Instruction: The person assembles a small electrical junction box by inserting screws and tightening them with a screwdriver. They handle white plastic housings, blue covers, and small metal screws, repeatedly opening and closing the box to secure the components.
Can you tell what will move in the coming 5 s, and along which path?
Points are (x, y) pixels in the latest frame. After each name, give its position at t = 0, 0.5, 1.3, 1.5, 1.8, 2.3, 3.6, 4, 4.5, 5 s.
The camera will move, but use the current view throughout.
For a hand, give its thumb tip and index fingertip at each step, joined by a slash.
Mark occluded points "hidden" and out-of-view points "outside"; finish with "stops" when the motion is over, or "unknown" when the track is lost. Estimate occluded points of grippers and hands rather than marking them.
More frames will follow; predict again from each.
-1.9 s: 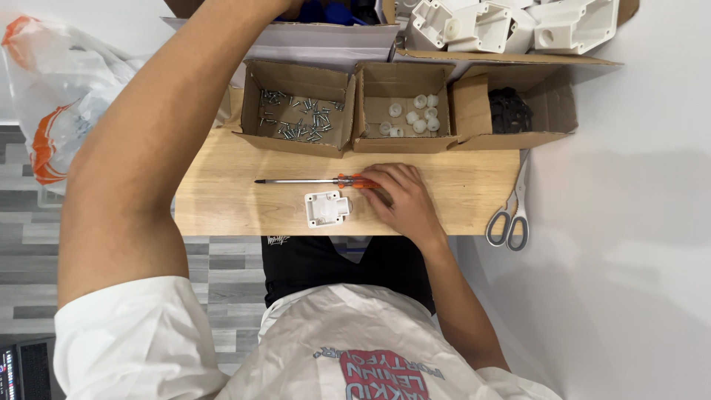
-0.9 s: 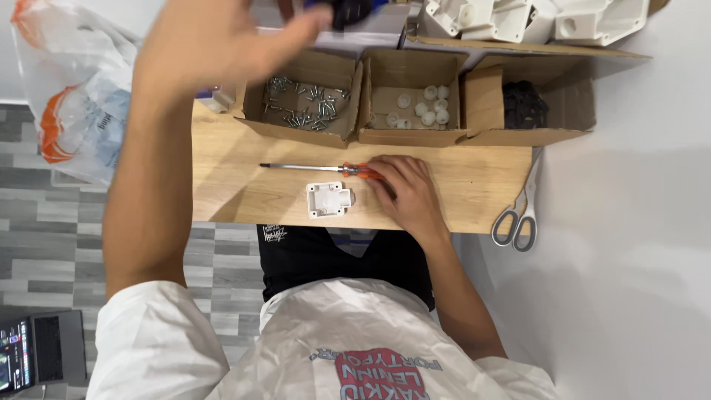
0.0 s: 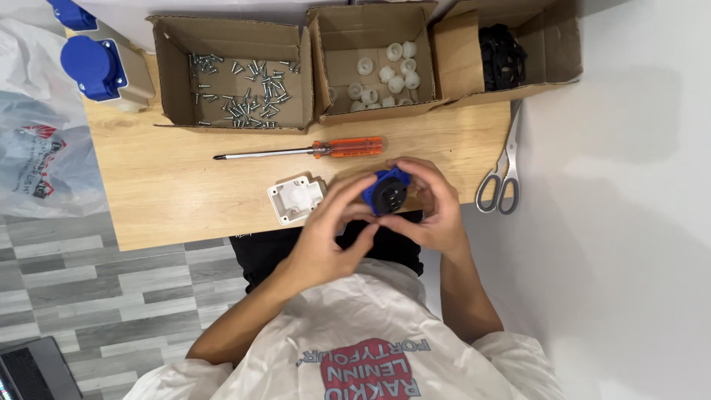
left hand: (377, 224)/(375, 178) (392, 207)/(395, 164) (397, 206)/(387, 169) (397, 202)/(387, 169) (397, 202)/(387, 168) (396, 205)/(385, 169) (396, 200)/(386, 162) stops
right hand: (381, 219)/(403, 163) (383, 210)/(392, 160) (502, 62)/(500, 44) (509, 61)/(508, 53) (518, 57)/(500, 51) unknown

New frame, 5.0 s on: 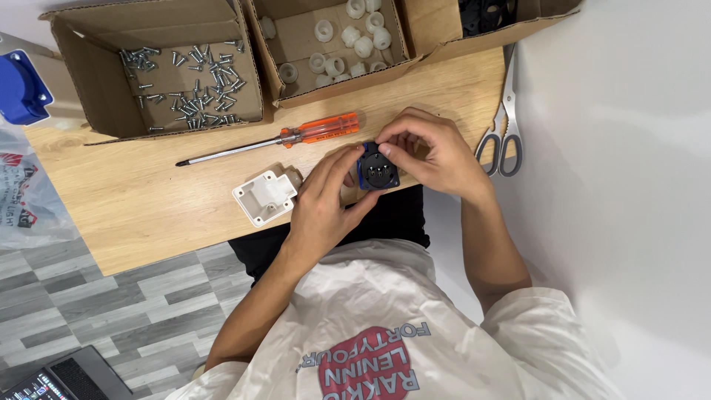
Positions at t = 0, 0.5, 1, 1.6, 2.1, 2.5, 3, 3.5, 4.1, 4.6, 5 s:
left hand: (383, 183)/(363, 147) (382, 183)/(363, 147) (379, 191)/(375, 178) (368, 186)/(371, 183) (362, 185)/(369, 186) (355, 187)/(367, 184) (371, 186)/(364, 185) (370, 182)/(362, 152) (364, 171)/(362, 170) (364, 165)/(360, 163) (364, 173)/(366, 158)
right hand: (381, 149)/(376, 142) (387, 180)/(389, 164) (390, 180)/(391, 175) (393, 177)/(394, 181) (392, 178)/(393, 182) (392, 179)/(392, 180) (390, 174)/(394, 167) (390, 153)/(387, 147) (392, 160)/(391, 155) stops

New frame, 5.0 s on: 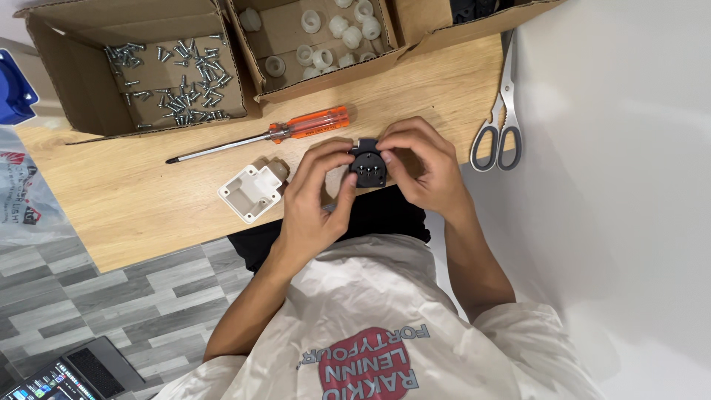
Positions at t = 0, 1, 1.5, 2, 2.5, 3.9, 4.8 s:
left hand: (351, 170)/(353, 154) (382, 181)/(354, 145) (380, 182)/(352, 148) (382, 181)/(356, 151) (366, 185)/(353, 162) (358, 183)/(366, 189) (357, 182)/(360, 188)
right hand: (383, 150)/(380, 148) (366, 144)/(359, 140) (364, 142)/(365, 138) (372, 165)/(367, 156) (369, 185)/(375, 166) (376, 178)/(375, 182) (379, 178)/(376, 185)

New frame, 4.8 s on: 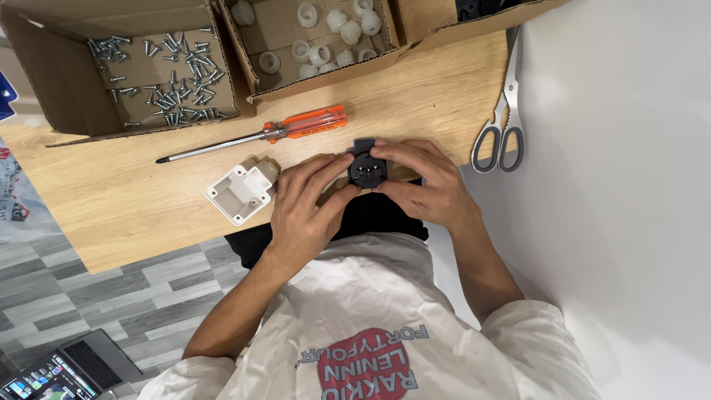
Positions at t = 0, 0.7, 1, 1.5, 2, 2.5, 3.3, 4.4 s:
blue socket cover with black core: (367, 167) (367, 167) (367, 168) (367, 169) (364, 192) (319, 236) (226, 203) (226, 202)
black rubber gasket: (367, 164) (367, 165) (367, 166) (369, 167) (367, 191) (326, 237) hidden hidden
left hand: (354, 185)/(357, 190) (356, 183)/(355, 186) (357, 185)/(354, 187) (371, 192)/(353, 162) (365, 217)/(344, 170) (318, 274)/(296, 205) (238, 218)/(203, 185) (242, 218)/(221, 188)
right hand: (377, 181)/(373, 188) (377, 182)/(376, 189) (379, 182)/(377, 189) (376, 185)/(377, 190) (368, 208)/(378, 209) (350, 234)/(359, 222) (339, 185)/(345, 175) (336, 183)/(343, 176)

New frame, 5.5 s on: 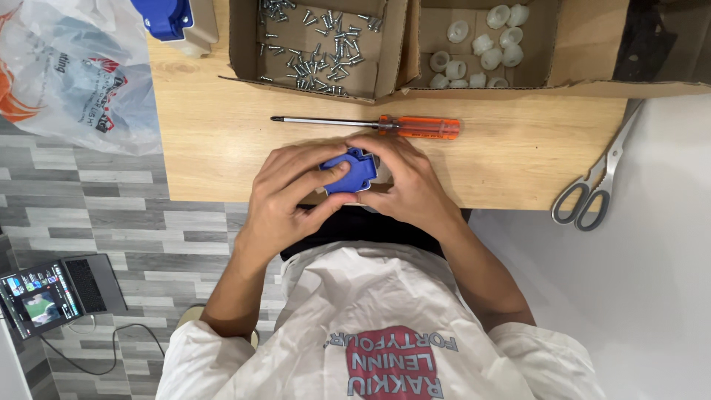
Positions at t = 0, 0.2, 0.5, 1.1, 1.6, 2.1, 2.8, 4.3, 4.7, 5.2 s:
white plastic housing: (350, 176) (351, 177) (348, 177) (339, 175) (334, 175) (334, 176) (337, 177) (344, 178) (339, 176) (338, 177)
small metal screw: hidden hidden hidden hidden hidden hidden hidden (394, 159) (378, 173) (373, 174)
right hand: (342, 194)/(351, 138) (344, 195)/(353, 143) (342, 198)/(354, 142) (354, 196)/(353, 146) (366, 186)/(369, 158) (361, 128)/(352, 118) (369, 39)/(362, 45) (395, 169)/(398, 160) (382, 177)/(382, 170) (375, 177)/(374, 168)

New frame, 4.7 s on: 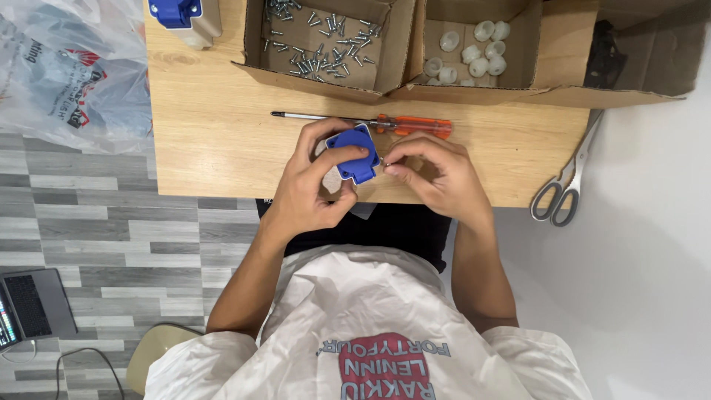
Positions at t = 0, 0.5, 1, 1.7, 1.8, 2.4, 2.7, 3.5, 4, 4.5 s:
small metal screw: (382, 162) (377, 163) (376, 163) (376, 162) (375, 162) (370, 164) stops
orange-handled screwdriver: (368, 121) (368, 121) (368, 121) (368, 121) (368, 121) (391, 129) (458, 137) (517, 173) (508, 173) (505, 174)
left hand: (349, 179)/(365, 151) (349, 179)/(366, 151) (349, 179)/(365, 152) (348, 179)/(364, 152) (346, 178)/(364, 151) (375, 184)/(366, 149) (372, 177)/(362, 152) stops
right hand: (386, 167)/(386, 160) (379, 166)/(378, 157) (377, 162)/(378, 159) (389, 157)/(394, 153) (397, 149)/(405, 141) (424, 148)/(436, 133) (506, 156)/(545, 131) (626, 193)/outside (609, 190)/(694, 157) (605, 197)/(704, 160)

